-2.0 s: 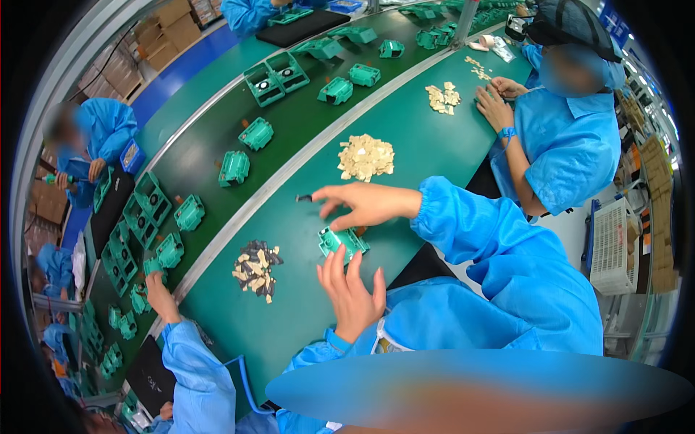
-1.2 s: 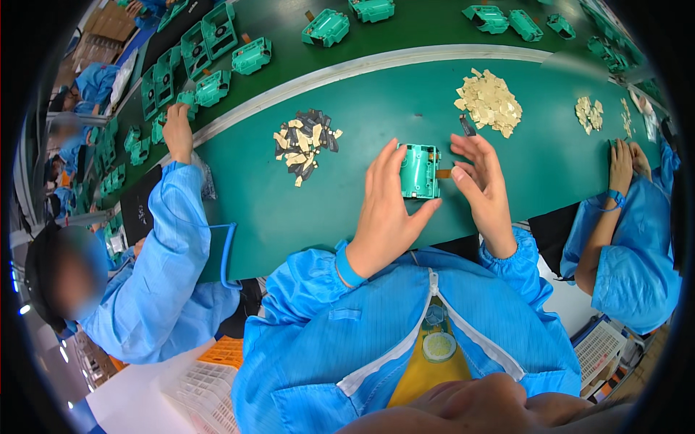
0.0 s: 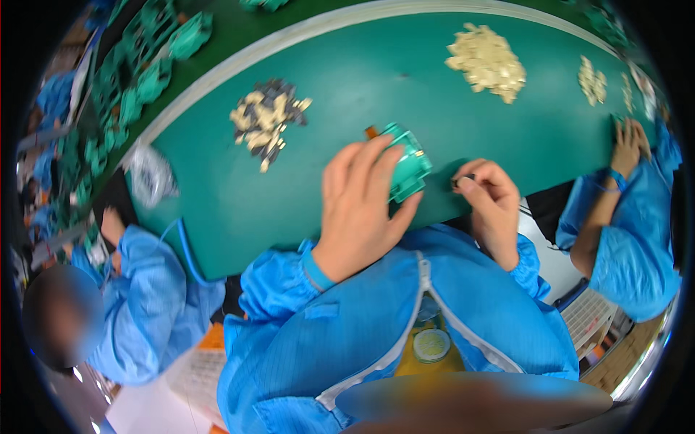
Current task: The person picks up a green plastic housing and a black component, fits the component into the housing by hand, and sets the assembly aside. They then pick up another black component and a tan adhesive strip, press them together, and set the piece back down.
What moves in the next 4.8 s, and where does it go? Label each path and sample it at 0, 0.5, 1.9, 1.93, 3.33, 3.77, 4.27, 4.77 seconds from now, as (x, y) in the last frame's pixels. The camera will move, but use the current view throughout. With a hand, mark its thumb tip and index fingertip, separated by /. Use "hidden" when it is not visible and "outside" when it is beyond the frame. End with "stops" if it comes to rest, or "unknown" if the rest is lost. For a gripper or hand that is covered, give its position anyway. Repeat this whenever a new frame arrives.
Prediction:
green plastic housing: (402, 163) (388, 172) (387, 166) (388, 166) (379, 175) stops
black flexible component: (464, 180) (449, 178) (430, 176) (430, 177) (414, 177) stops
left hand: (407, 196)/(400, 150) (390, 209)/(394, 158) (397, 190)/(396, 149) (396, 190)/(396, 148) (383, 190)/(383, 149) stops
right hand: (461, 184)/(470, 187) (442, 184)/(454, 184) (420, 186)/(432, 181) (420, 186)/(432, 181) (407, 189)/(418, 185) stops

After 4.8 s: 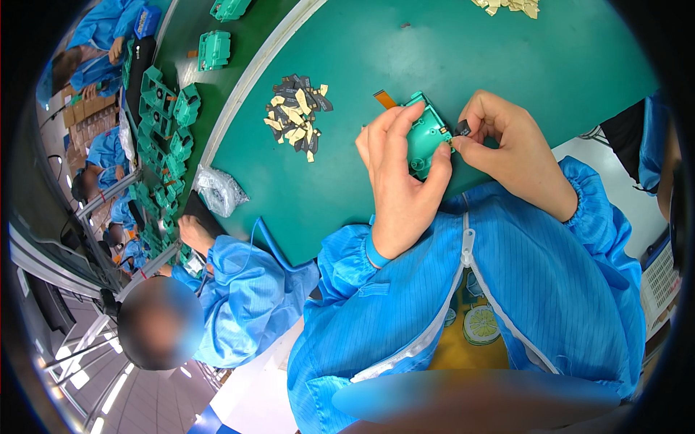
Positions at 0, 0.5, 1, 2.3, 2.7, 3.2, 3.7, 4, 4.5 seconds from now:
green plastic housing: (426, 135) (427, 139) (417, 154) (422, 165) (420, 167) (420, 166) (424, 167) (417, 159) (274, 26)
black flexible component: (462, 128) (458, 132) (445, 152) (435, 182) (432, 183) (432, 183) (434, 179) (435, 167) hidden
left hand: (436, 150)/(418, 107) (450, 155)/(419, 105) (440, 170)/(403, 122) (419, 197)/(405, 138) (416, 198)/(405, 138) (416, 196)/(407, 138) (421, 193)/(409, 137) (420, 183)/(405, 129) (403, 190)/(390, 171)
right hand: (458, 144)/(469, 139) (465, 132)/(475, 131) (459, 146)/(475, 128) (444, 183)/(457, 182) (442, 185)/(455, 185) (441, 186)/(454, 185) (443, 171)/(457, 153) (441, 165)/(446, 133) outside

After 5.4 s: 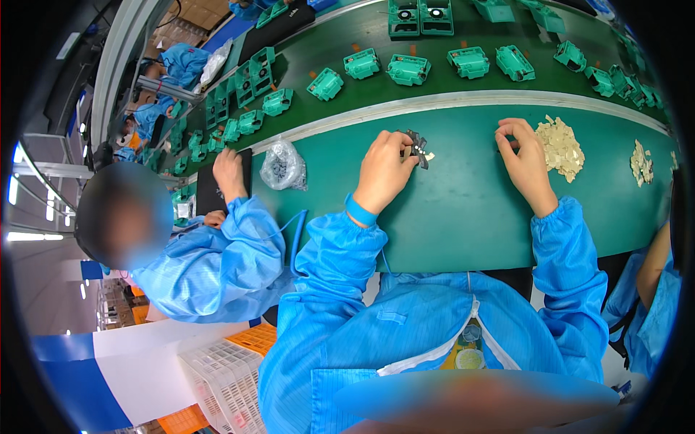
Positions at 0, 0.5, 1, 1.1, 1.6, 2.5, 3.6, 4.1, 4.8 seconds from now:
black flexible component: hidden hidden hidden hidden (543, 130) (549, 137) (564, 131) (562, 131) (564, 139)
tan adhesive backing strip: hidden hidden hidden hidden (544, 131) (550, 138) (566, 132) (564, 131) (565, 140)
left hand: (414, 158)/(409, 144) (420, 143)/(422, 133) (526, 124)/(535, 106) (527, 125)/(539, 106) (538, 128)/(537, 119) (543, 137)/(543, 132) (563, 137)/(558, 132) (559, 137)/(557, 133) (561, 143)/(559, 139)
right hand: (500, 135)/(501, 133) (499, 152)/(498, 151) (543, 125)/(535, 129) (545, 126)/(537, 131) (550, 133)/(545, 132) (553, 139)/(550, 137) (569, 134)/(570, 129) (569, 136)/(569, 130) (570, 142)/(569, 139)

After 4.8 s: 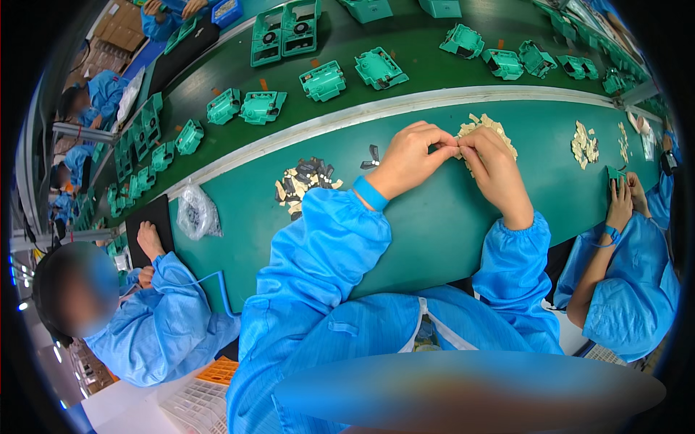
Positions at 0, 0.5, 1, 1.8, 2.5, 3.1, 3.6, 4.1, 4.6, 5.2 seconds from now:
green plastic housing: (535, 59) (535, 59) (535, 59) (535, 59) (535, 59) (535, 59) (525, 57) (468, 166) (448, 201) (453, 195)
black flexible component: (457, 145) (460, 147) (463, 146) (471, 145) (511, 118) (469, 105) (537, 35) (455, 107) (463, 198) (456, 232)
tan adhesive backing strip: (458, 146) (461, 147) (466, 150) (473, 144) hidden hidden hidden hidden hidden hidden
left hand: (453, 151)/(452, 146) (456, 155)/(453, 150) (457, 150)/(454, 143) (466, 151)/(467, 144) (414, 211)/(378, 162) (440, 240)/(416, 192) (446, 237)/(436, 209) (452, 252)/(454, 237) (423, 227)/(418, 210) (441, 234)/(440, 229)
right hand: (465, 149)/(464, 145) (466, 150)/(466, 149) (492, 137)/(493, 138) (477, 140)/(480, 158) (515, 119)/(509, 129) (457, 154)/(475, 112) (526, 55)/(538, 40) (484, 140)/(468, 103) (474, 226)/(473, 204) (462, 236)/(473, 222)

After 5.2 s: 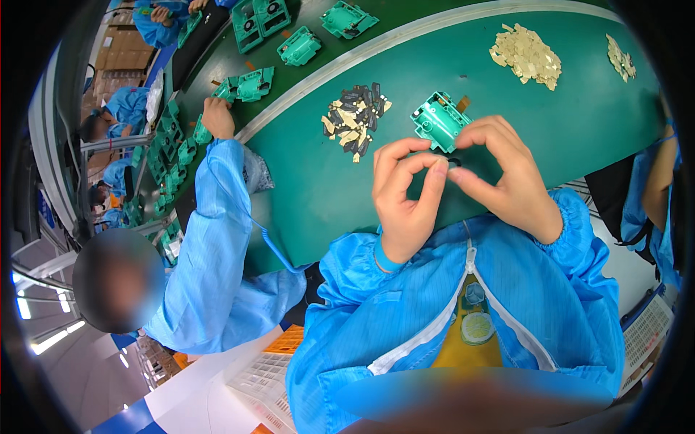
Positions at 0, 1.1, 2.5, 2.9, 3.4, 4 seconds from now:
green plastic housing: (440, 122) (459, 132) (470, 140) (471, 139) (471, 141) (468, 144)
black flexible component: (452, 162) (477, 164) (504, 154) (503, 152) (500, 152) (492, 150)
left hand: (436, 166)/(435, 160) (473, 170)/(465, 164) (474, 166)/(482, 124) (475, 164)/(482, 124) (474, 163)/(480, 124) (475, 167)/(475, 125)
right hand: (458, 165)/(470, 148) (483, 168)/(491, 154) (500, 161)/(507, 161) (499, 159)/(508, 160) (498, 158)/(509, 160) (493, 158)/(501, 154)

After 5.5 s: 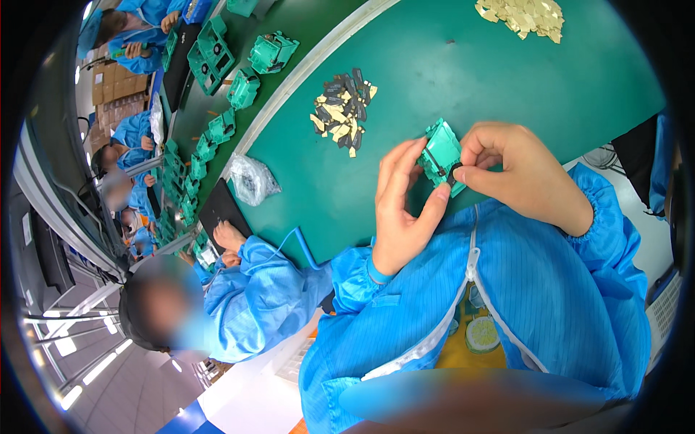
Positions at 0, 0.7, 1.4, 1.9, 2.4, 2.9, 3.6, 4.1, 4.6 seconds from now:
green plastic housing: (443, 157) (443, 158) (444, 160) (451, 153) outside outside stops
black flexible component: (454, 173) (454, 176) (451, 176) (470, 165) hidden hidden hidden hidden hidden
left hand: (439, 190)/(421, 139) (444, 190)/(428, 140) (442, 192)/(426, 144) (456, 186)/(426, 132) (439, 158)/(424, 138) (431, 150)/(423, 141) (383, 94)/(375, 93) (368, 75)/(361, 78) (336, 93)/(336, 91)
right hand: (461, 172)/(472, 172) (465, 180)/(472, 178) (461, 179)/(466, 158) (460, 145)/(456, 115) outside outside (456, 30)/(451, 24) (456, 32)/(452, 27) (455, 41)/(455, 28)

